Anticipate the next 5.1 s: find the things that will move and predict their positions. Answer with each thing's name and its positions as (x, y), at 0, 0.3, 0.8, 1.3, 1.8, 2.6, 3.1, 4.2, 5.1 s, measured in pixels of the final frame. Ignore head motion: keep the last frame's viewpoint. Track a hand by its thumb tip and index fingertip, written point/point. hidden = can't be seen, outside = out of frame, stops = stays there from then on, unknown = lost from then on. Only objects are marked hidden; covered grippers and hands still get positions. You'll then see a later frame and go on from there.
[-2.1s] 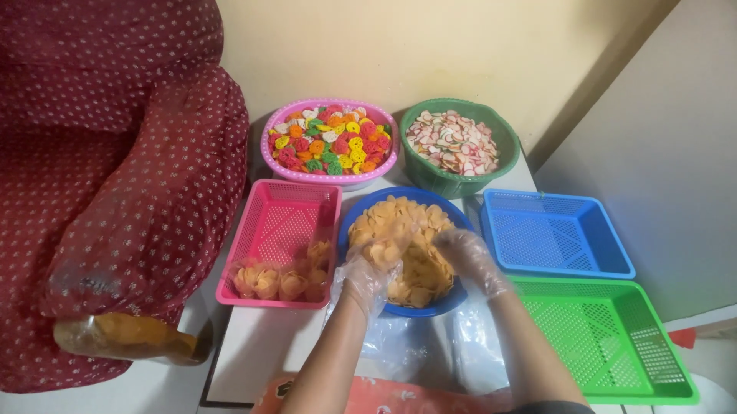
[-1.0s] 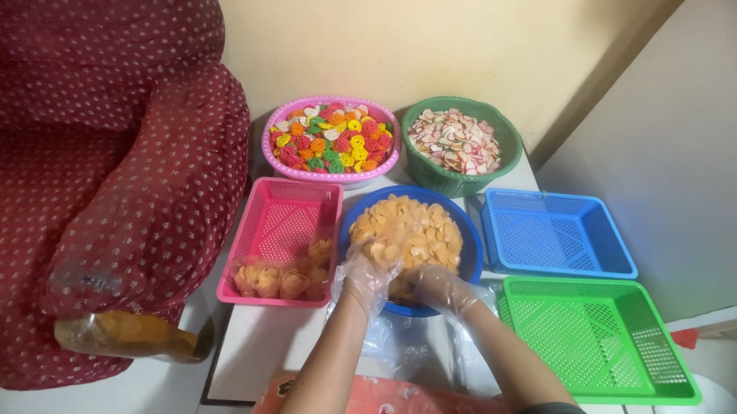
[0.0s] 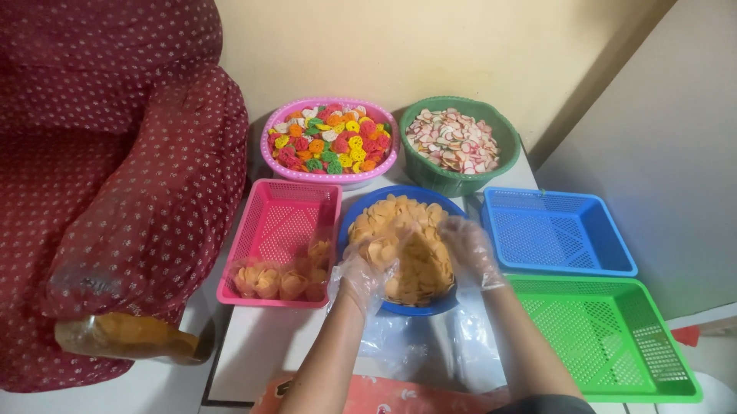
left hand: (399, 249)/(383, 248) (391, 247)/(381, 242) (372, 238)/(375, 232) (402, 275)/(379, 253) (349, 243)/(376, 245) (382, 240)/(380, 238) (367, 246)/(376, 249) (379, 243)/(374, 244) (362, 242)/(381, 241)
right hand: (438, 230)/(438, 225) (427, 280)/(412, 269) (431, 273)/(426, 267) (436, 216)/(442, 200) (425, 233)/(411, 217) (426, 271)/(424, 278) (430, 231)/(434, 218) (447, 256)/(437, 255) (425, 238)/(433, 246)

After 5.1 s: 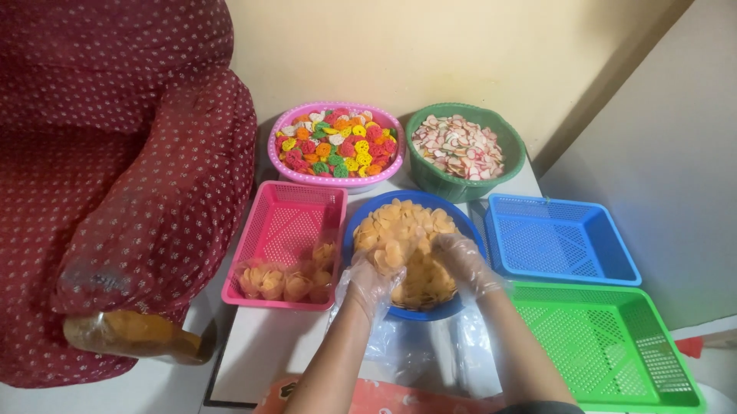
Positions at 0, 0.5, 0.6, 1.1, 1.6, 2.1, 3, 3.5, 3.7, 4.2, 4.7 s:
clear plastic bag of tan crackers: (390, 253) (396, 257) (396, 259) (398, 259) (403, 256) (404, 257) (367, 238) (302, 232) (304, 252) (308, 257) (307, 260)
left hand: (367, 244)/(386, 243) (376, 253)/(375, 251) (373, 248)/(377, 252) (380, 250)/(383, 247) (376, 245)/(394, 245) (383, 229)/(386, 236) (351, 212)/(353, 213) (296, 228)/(294, 222) (299, 249)/(297, 246) (300, 257)/(299, 254) (295, 255)/(295, 251)
right hand: (430, 241)/(438, 249) (430, 234)/(422, 219) (425, 235)/(412, 216) (430, 231)/(416, 211) (417, 242)/(408, 240) (416, 245)/(408, 249) (382, 219)/(382, 216) (301, 202)/(300, 201) (301, 223)/(302, 225) (307, 233)/(307, 232) (309, 232)/(308, 232)

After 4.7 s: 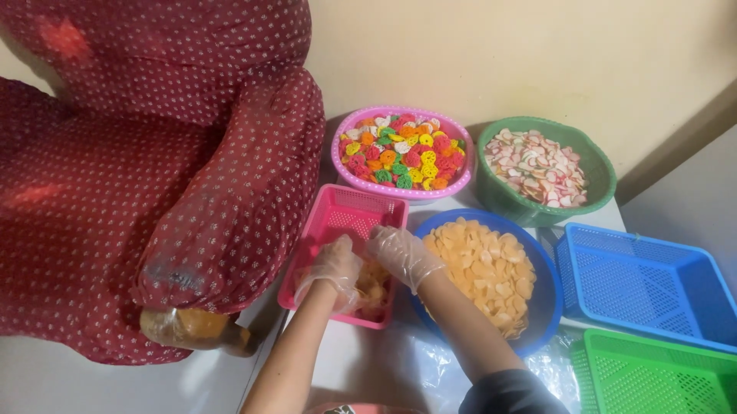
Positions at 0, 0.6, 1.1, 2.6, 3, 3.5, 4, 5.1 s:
small clear plastic bag: hidden hidden hidden (439, 352) (458, 351) (494, 287) (502, 293) (489, 291)
left hand: (352, 262)/(351, 257) (403, 253)/(399, 239) (453, 296)/(456, 292) (446, 318)/(442, 310) (438, 308)/(440, 292) (463, 291)/(468, 285) (491, 285)/(479, 293) (491, 285)/(483, 273)
right hand: (369, 241)/(368, 240) (416, 256)/(408, 252) (478, 336)/(469, 332) (461, 353)/(457, 354) (468, 351)/(462, 343) (516, 289)/(515, 281) (520, 279)/(517, 262) (499, 273)/(492, 272)

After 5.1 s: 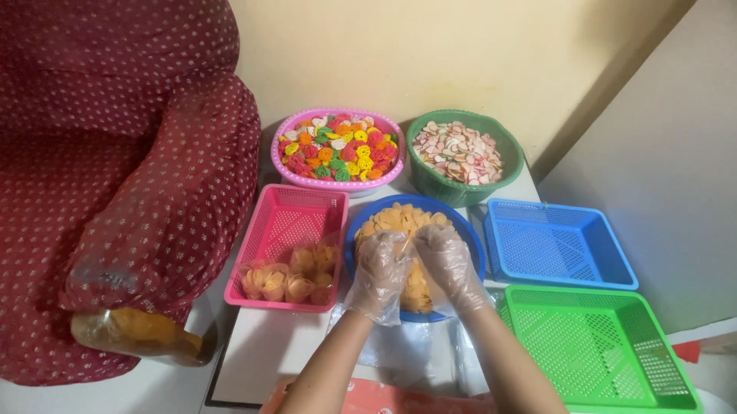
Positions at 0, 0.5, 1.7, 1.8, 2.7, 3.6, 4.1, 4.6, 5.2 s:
left hand: (410, 247)/(401, 238) (411, 238)/(409, 239) (411, 243)/(409, 232) (407, 241)/(405, 234) (405, 241)/(405, 233) (411, 233)/(406, 234) (409, 234)/(402, 230) (408, 229)/(402, 230) (415, 241)/(407, 236)
right hand: (419, 241)/(414, 241) (423, 232)/(420, 226) (432, 250)/(423, 247) (432, 228)/(427, 223) (445, 259)/(435, 257) (430, 239)/(424, 225) (444, 259)/(438, 255) (437, 261)/(421, 262) (430, 239)/(430, 226)

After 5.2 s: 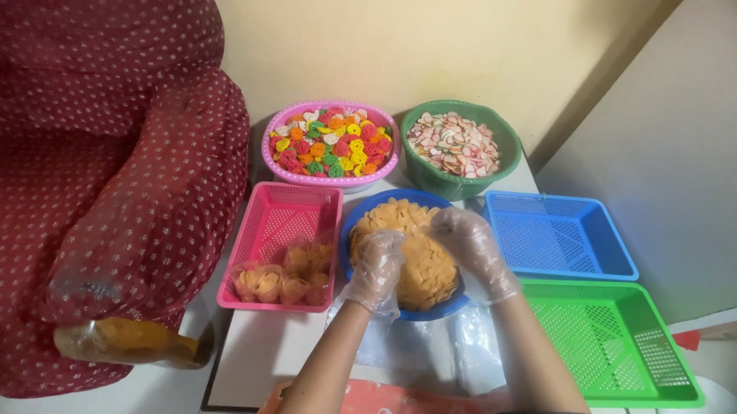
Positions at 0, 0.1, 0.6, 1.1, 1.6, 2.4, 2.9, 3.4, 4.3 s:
left hand: (409, 240)/(401, 235) (408, 244)/(403, 236) (398, 239)/(398, 233) (393, 242)/(397, 233) (394, 243)/(398, 234) (403, 240)/(403, 236) stops
right hand: (425, 237)/(426, 223) (411, 240)/(410, 234) (425, 263)/(422, 249) (415, 290)/(405, 263) (434, 274)/(427, 274) (417, 247)/(411, 243) (442, 237)/(435, 236) (396, 297)/(401, 296) (396, 310)/(405, 293)

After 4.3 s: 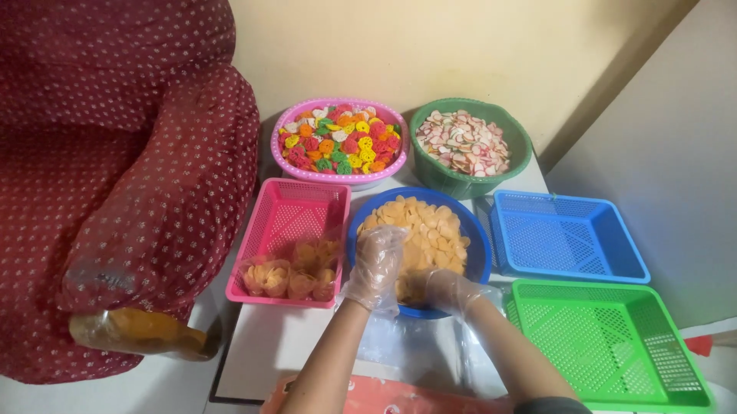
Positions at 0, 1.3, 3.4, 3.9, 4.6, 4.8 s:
left hand: (405, 233)/(404, 232) (408, 245)/(405, 239) (406, 236)/(399, 238) (405, 239)/(402, 239) (409, 245)/(405, 235) (410, 251)/(407, 236)
right hand: (401, 307)/(409, 290) (437, 246)/(433, 234) (431, 291)/(426, 290) (434, 283)/(428, 286) (421, 240)/(408, 227) (417, 235)/(407, 226)

